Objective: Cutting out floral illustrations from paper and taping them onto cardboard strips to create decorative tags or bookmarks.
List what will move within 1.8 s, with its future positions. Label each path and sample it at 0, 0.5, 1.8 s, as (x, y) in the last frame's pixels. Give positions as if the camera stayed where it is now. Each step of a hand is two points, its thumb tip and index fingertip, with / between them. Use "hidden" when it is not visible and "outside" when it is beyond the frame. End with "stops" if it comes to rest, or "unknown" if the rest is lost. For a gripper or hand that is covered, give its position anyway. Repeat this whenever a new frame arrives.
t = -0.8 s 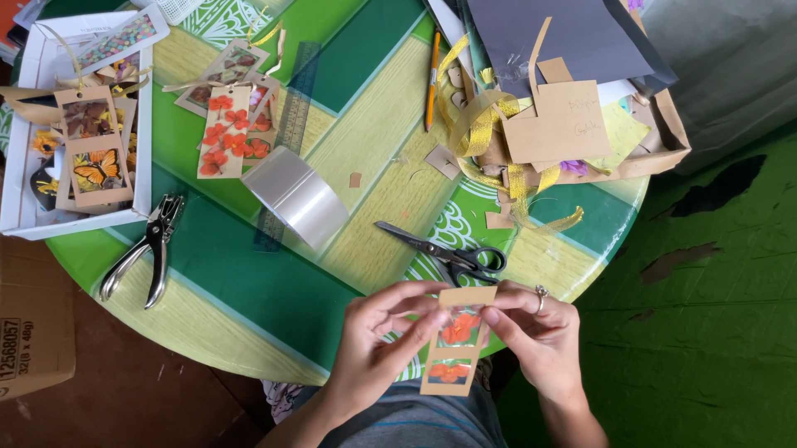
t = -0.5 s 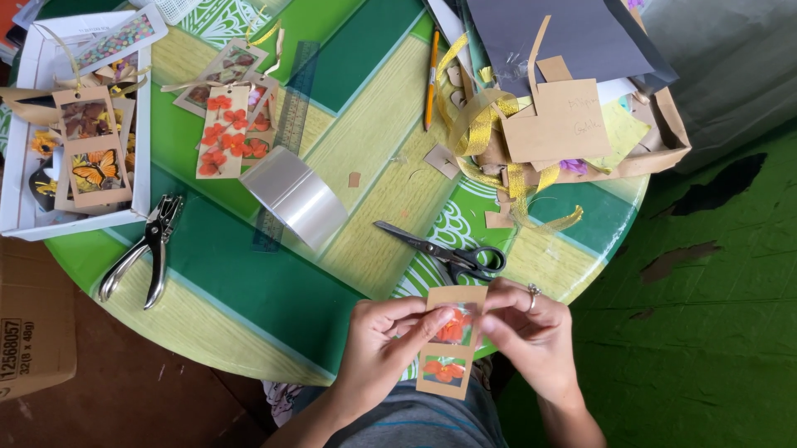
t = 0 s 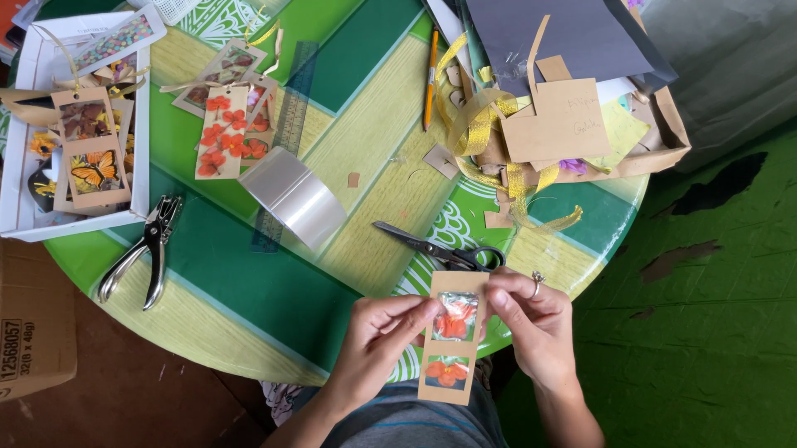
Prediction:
brown cardboard bookmark with two orange flower windows: (452, 337) (442, 344) (446, 353)
right hand: (493, 296)/(479, 300) (488, 301)/(472, 315) (480, 344)/(474, 345)

